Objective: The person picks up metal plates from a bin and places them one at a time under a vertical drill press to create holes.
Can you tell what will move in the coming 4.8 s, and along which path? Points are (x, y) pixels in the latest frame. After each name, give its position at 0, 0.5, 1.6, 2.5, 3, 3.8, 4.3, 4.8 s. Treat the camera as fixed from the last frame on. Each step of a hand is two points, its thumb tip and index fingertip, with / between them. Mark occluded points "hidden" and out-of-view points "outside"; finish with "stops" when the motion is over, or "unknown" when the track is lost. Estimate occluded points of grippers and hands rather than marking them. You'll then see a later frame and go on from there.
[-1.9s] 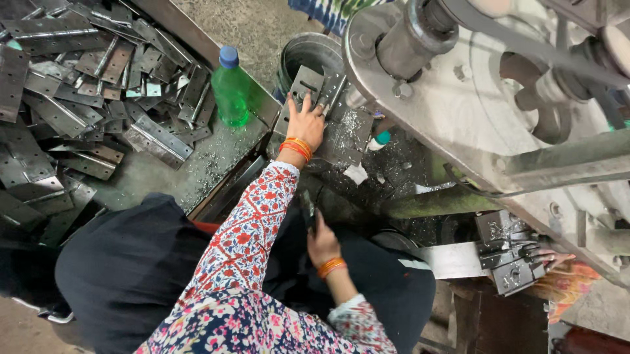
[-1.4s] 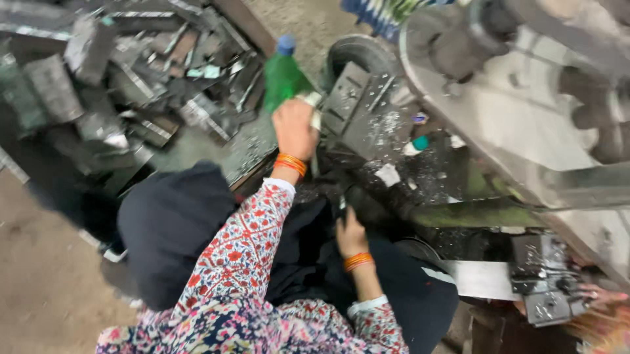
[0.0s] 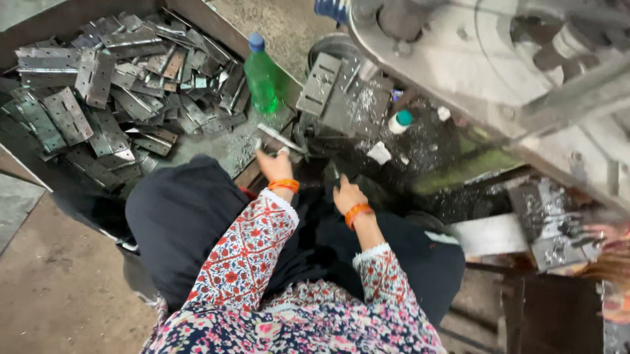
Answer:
steel hinge plate: (281, 139) (341, 114) (345, 99) (350, 94) (355, 88) (356, 85) (352, 108) (343, 113)
black-grip lever handle: (336, 181) (340, 185) (338, 196) (335, 207) (333, 206) (334, 210) (348, 189) (350, 187)
left hand: (282, 150)/(256, 144) (335, 119)/(320, 100) (337, 132)/(334, 125) (342, 125)/(339, 118) (345, 115)/(345, 112) (345, 108)/(344, 103) (334, 139)/(332, 136) (331, 119)/(336, 114)
right hand: (334, 188)/(343, 175) (337, 187)/(344, 179) (335, 205)/(345, 189) (331, 213)/(341, 197) (329, 210)/(340, 194) (331, 214)/(341, 202) (347, 194)/(354, 182) (348, 189)/(356, 183)

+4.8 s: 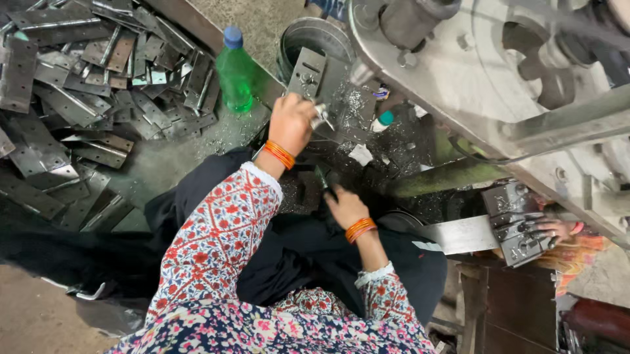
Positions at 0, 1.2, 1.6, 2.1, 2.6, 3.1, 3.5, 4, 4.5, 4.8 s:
steel hinge plate: (323, 117) (328, 107) (330, 113) (329, 99) (329, 86) (333, 80) stops
brownish steel hinge plate: (100, 148) (100, 148) (100, 148) (100, 148) (100, 148) (100, 148) (100, 148) (100, 148) (97, 155) (119, 158)
black-grip lever handle: (329, 192) (329, 173) (316, 214) (313, 212) (309, 210) (312, 214) (319, 194) stops
left hand: (309, 122)/(315, 116) (316, 138)/(315, 123) (313, 136)/(314, 121) (315, 123)/(314, 116) (318, 115)/(321, 104) (321, 109)/(321, 97) (292, 99)/(286, 88) (136, 161)/(120, 174) (114, 168)/(112, 182) (141, 168)/(120, 174)
right hand: (327, 196)/(334, 187) (325, 181)/(332, 159) (306, 221)/(320, 200) (304, 219)/(319, 197) (302, 220)/(317, 201) (305, 222)/(321, 202) (318, 209)/(328, 188) stops

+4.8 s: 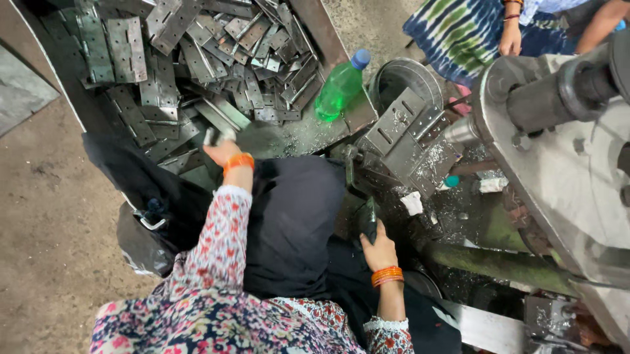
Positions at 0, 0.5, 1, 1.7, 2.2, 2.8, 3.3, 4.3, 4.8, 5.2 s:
brownish steel hinge plate: (222, 116) (388, 131) (422, 147) (423, 142) (425, 142) (423, 133) (425, 141) stops
black-grip lever handle: (369, 220) (376, 223) (382, 222) (379, 220) (354, 235) (362, 233) (383, 222) (366, 234) (372, 230) (349, 243)
left hand: (228, 130)/(208, 128) (355, 147)/(350, 122) (388, 170)/(389, 162) (395, 165)/(395, 162) (398, 173)/(399, 165) (398, 161)/(396, 154) (400, 164)/(403, 151) (402, 163)/(401, 155) (400, 162)/(400, 155) (403, 158)/(408, 145)
right hand: (362, 235)/(380, 217) (363, 233)/(381, 218) (367, 232)/(385, 215) (366, 234)/(383, 219) (344, 239)/(362, 227) (347, 238)/(366, 224) (370, 229)/(386, 217) (351, 240)/(372, 226) (359, 241)/(377, 226) (337, 247)/(356, 235)

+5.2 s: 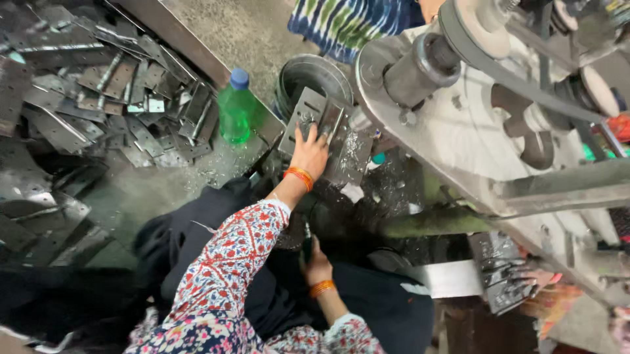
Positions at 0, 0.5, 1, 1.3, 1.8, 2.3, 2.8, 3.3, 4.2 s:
brownish steel hinge plate: (336, 125) (334, 122) (344, 117) (329, 127) (316, 150) (323, 162) (340, 174) (319, 164) (313, 146)
black-grip lever handle: (307, 248) (323, 235) (320, 243) (332, 239) (332, 242) (336, 235) (341, 253) stops
left hand: (325, 148)/(326, 133) (328, 153)/(324, 137) (330, 142)/(330, 130) (317, 156)/(316, 144) (302, 181)/(308, 165) (313, 169)/(321, 156) (310, 164)/(314, 154) (304, 135)/(297, 112) (291, 167)/(305, 151)
right hand: (300, 253)/(314, 234) (312, 246)/(326, 223) (305, 249)/(321, 229) (312, 245)/(324, 222) (309, 243)/(321, 220) (311, 238)/(323, 217) (344, 194)/(357, 183) (327, 190)/(330, 176) (446, 271)/(453, 247)

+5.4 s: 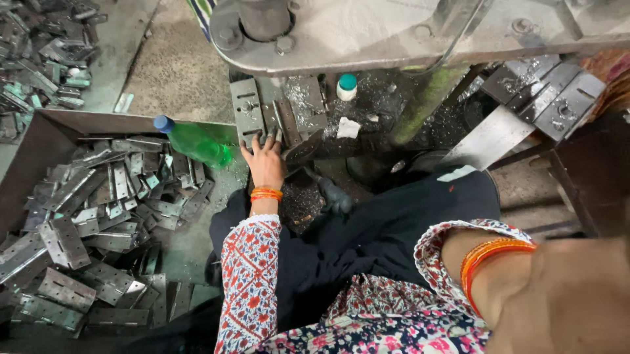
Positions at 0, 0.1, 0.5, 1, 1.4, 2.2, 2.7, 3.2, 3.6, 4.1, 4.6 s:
brownish steel hinge plate: (280, 123) (279, 124) (279, 126) (276, 129) (274, 125) (251, 117) (244, 118) (281, 130) stops
left hand: (276, 155)/(278, 132) (276, 155)/(277, 132) (276, 160)/(277, 135) (271, 165)/(273, 143) (271, 160)/(273, 137) (253, 148)/(250, 132) (248, 150)/(243, 137) (302, 187)/(270, 158) (521, 276)/(512, 222) outside (608, 305)/(609, 243)

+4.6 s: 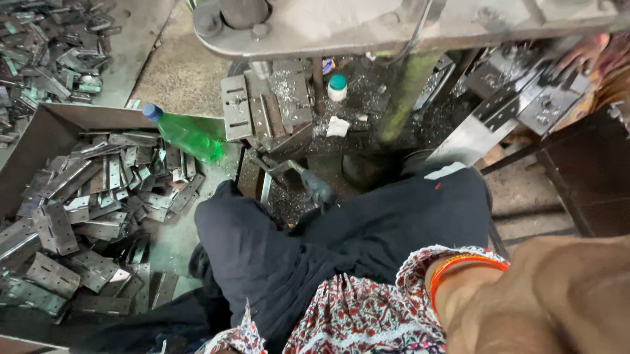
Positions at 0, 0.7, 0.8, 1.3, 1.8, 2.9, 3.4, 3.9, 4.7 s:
brownish steel hinge plate: (267, 116) (267, 116) (267, 116) (267, 116) (267, 116) (291, 109) (290, 104) (290, 100) (289, 90)
black-grip lever handle: (317, 187) (317, 187) (317, 187) (317, 187) (317, 187) (325, 182) (333, 197) (336, 190) (330, 180)
left hand: (557, 282)/(545, 211) (261, 263)/(187, 223) (256, 255)/(185, 215) (273, 204)/(224, 166) (292, 193)/(266, 159) (289, 136)/(288, 131) (293, 135)/(289, 126) (292, 127)/(289, 119) (294, 117)/(293, 115)

